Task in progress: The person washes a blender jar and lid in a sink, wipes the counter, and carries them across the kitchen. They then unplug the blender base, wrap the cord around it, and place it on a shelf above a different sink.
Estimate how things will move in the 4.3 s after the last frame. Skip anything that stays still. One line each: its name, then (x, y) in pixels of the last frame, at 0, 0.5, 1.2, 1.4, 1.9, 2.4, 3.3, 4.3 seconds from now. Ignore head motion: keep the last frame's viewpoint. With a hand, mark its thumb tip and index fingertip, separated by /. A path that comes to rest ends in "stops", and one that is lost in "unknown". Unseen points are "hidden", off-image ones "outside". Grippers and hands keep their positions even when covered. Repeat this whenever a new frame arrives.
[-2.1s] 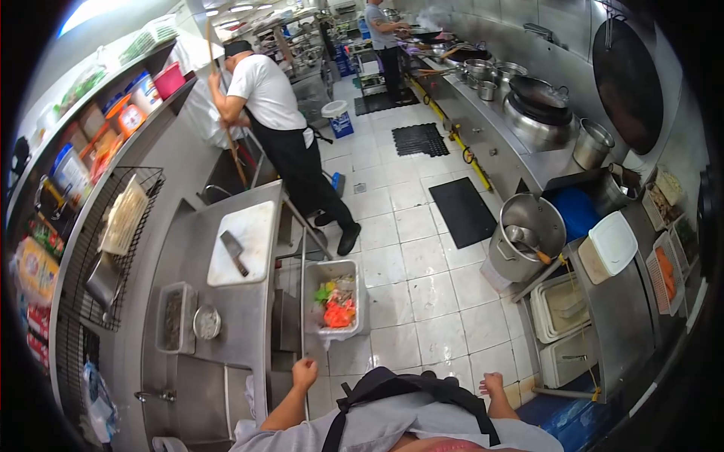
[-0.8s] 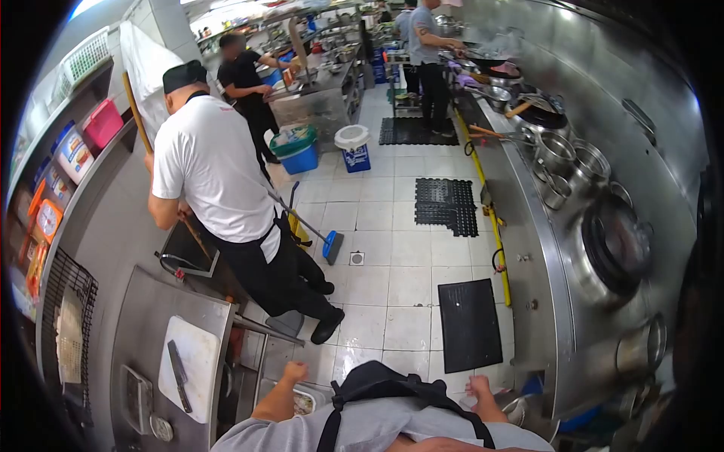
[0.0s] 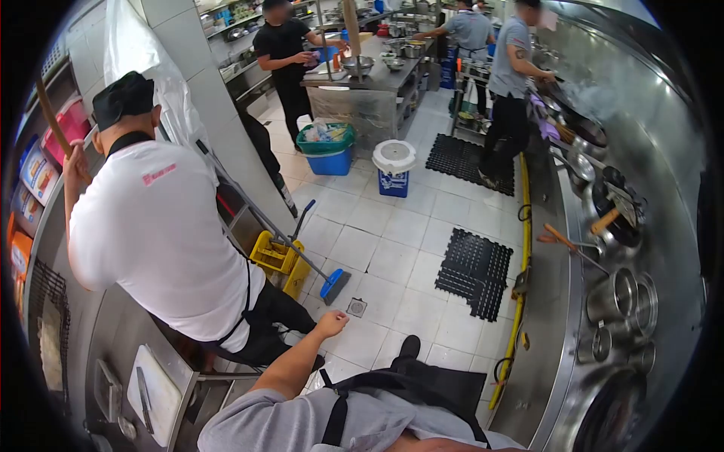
left hand: (346, 321)/(344, 322) (324, 325)/(322, 333) (320, 184)/(320, 190) (315, 184)/(316, 190) (300, 179)/(304, 187) (277, 109)/(278, 113) (228, 130)/(229, 134) (245, 98)/(245, 99)
right hand: (450, 397)/(450, 399) (465, 241)/(466, 245) (430, 209)/(434, 212) (408, 167)/(411, 171) (354, 134)/(356, 136) (348, 131)/(350, 133) (287, 100)/(290, 103) (291, 76)/(293, 78)

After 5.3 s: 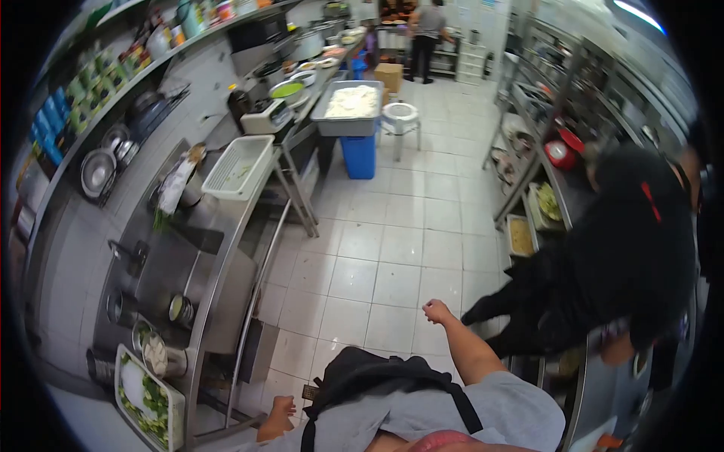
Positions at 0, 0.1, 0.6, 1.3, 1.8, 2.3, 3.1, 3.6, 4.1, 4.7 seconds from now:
white perforated plastic basket: (239, 166) (239, 166) (239, 166) (239, 166) (239, 166) (239, 166) (183, 198) (184, 227) (190, 225) (203, 228)
left hand: (294, 394)/(294, 397) (293, 395)/(293, 398) (297, 229)/(297, 235) (272, 124)/(274, 126) (253, 135)/(253, 140) (309, 185)/(315, 188) (385, 211)/(385, 213) (414, 194)/(417, 196) (403, 219)/(404, 223) (249, 186)/(244, 202)
right hand: (425, 309)/(426, 311) (412, 286)/(414, 287) (415, 275)/(418, 279) (350, 130)/(350, 133) (277, 69)/(275, 71) (243, 106)/(239, 112) (196, 169)/(193, 173) (185, 212)/(183, 216) (182, 205)/(181, 209) (243, 185)/(241, 192)

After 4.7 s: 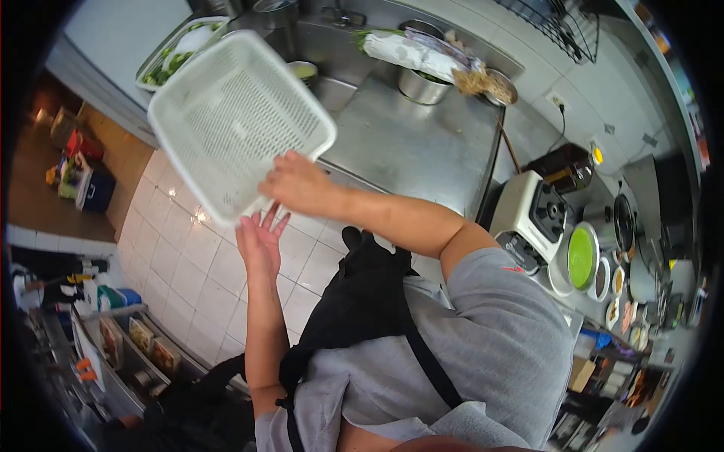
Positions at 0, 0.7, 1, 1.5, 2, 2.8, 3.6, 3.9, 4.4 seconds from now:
white perforated plastic basket: (240, 124) (185, 215) (181, 185) (211, 121) (213, 119) (182, 134) (186, 138) (183, 141) (184, 147)
left hand: (248, 213)/(249, 197) (195, 266)/(195, 259) (189, 228)/(189, 225) (191, 161)/(194, 155) (181, 159)/(186, 154) (162, 175)/(165, 170) (165, 186)/(166, 177) (163, 190)/(163, 181) (164, 193)/(165, 185)
right hand: (283, 192)/(266, 190) (427, 111)/(450, 108) (334, 81)/(354, 73) (449, 151)/(467, 149) (398, 155)/(427, 151) (449, 142)/(473, 150) (369, 86)/(389, 77) (374, 85)/(392, 75) (421, 105)/(443, 107)

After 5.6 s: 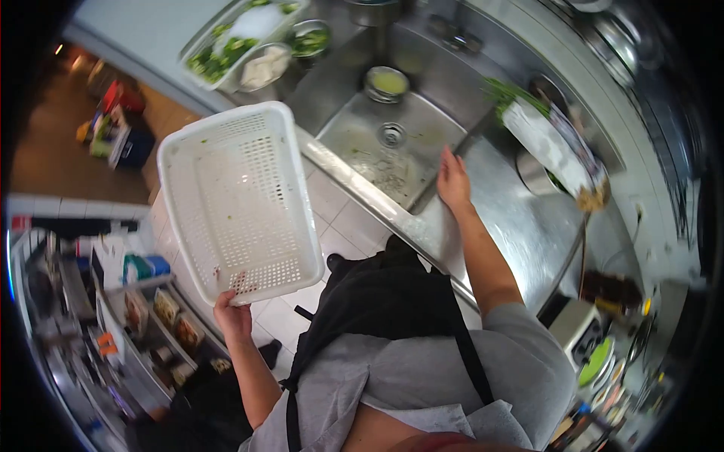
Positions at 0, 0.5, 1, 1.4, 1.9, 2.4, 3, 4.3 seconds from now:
white perforated plastic basket: (240, 203) (230, 242) (172, 253) (142, 205) (129, 190) (116, 222) (99, 218) (98, 282)
left hand: (231, 292)/(229, 270) (250, 299)/(247, 292) (195, 290)/(198, 285) (161, 243)/(161, 247) (217, 343)/(224, 346) (158, 291)/(160, 293) (105, 216)/(105, 215) (94, 295)/(101, 293)
right hand: (442, 166)/(447, 146) (408, 117)/(409, 117) (238, 210)/(234, 194) (177, 199)/(179, 204) (148, 176)/(151, 178) (121, 207)/(128, 209) (101, 204)/(107, 205) (83, 217)/(86, 216)

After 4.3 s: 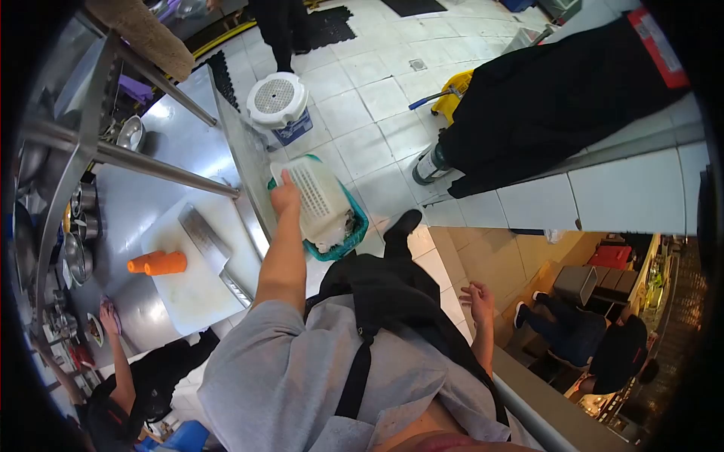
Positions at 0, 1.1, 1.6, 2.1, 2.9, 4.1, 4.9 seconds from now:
white perforated plastic basket: (315, 203) (331, 137) (320, 167) (317, 96) outside outside outside
left hand: (285, 169)/(286, 193) (267, 140)/(284, 148) (285, 155)/(285, 174) (285, 87)/(293, 100) outside outside outside
right hand: (473, 285)/(471, 283) (497, 246)/(496, 250) (506, 234)/(505, 239) (470, 203)/(471, 209) (430, 83)/(432, 90) outside outside

